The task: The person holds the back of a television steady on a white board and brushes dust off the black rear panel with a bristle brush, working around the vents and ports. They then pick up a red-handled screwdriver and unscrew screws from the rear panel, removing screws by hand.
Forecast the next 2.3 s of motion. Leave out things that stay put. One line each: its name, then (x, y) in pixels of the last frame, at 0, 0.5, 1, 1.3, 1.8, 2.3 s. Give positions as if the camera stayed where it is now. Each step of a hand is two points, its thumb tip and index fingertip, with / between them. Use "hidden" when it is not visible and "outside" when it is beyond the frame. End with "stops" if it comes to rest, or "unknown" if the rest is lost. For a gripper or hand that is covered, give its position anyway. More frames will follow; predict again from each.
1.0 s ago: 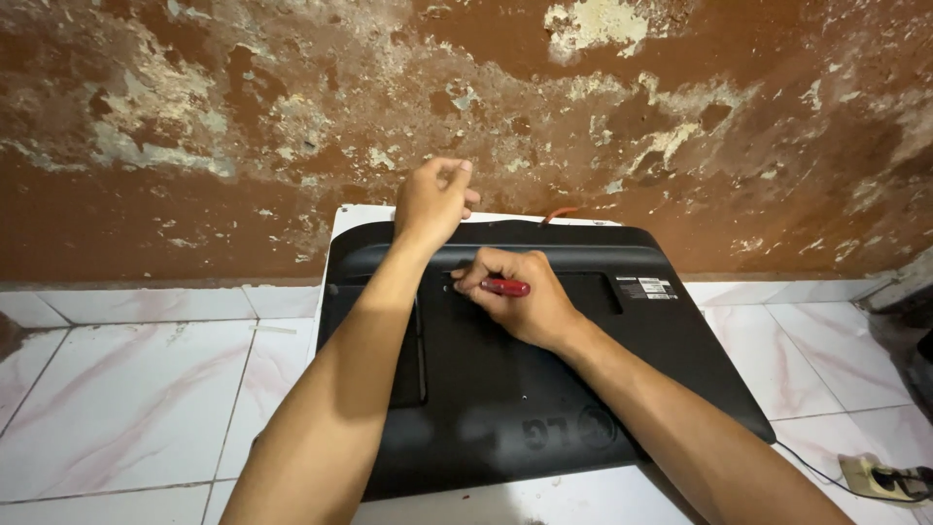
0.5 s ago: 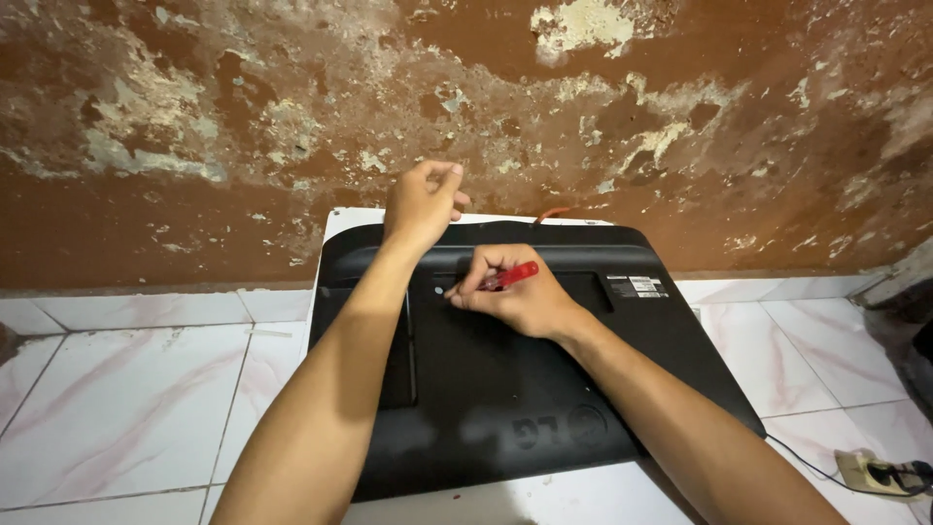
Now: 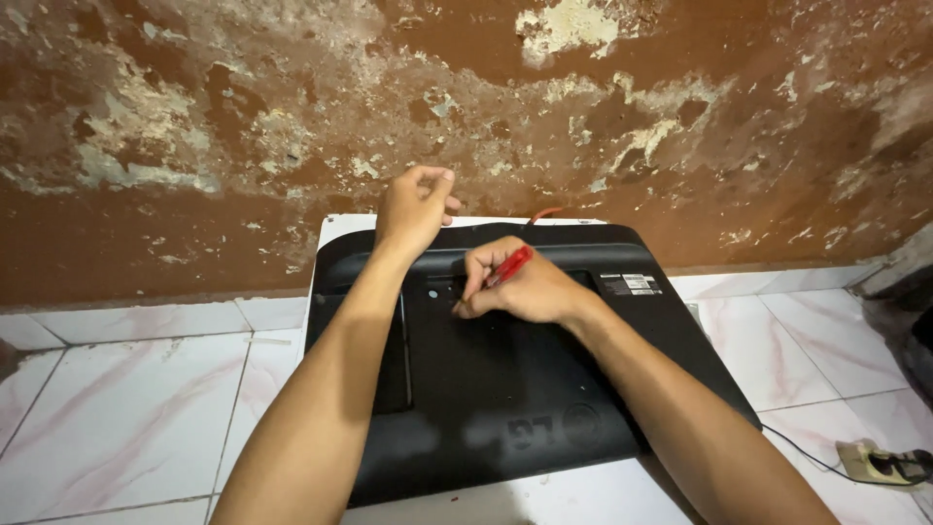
red-handled screwdriver: (506, 268) (598, 242) (598, 237) (604, 238) (535, 251) (486, 257)
right hand: (455, 317)/(458, 301) (590, 303)/(595, 286) (590, 279)/(589, 259) (591, 272)/(590, 265) (502, 284)/(504, 278) (443, 286)/(443, 278)

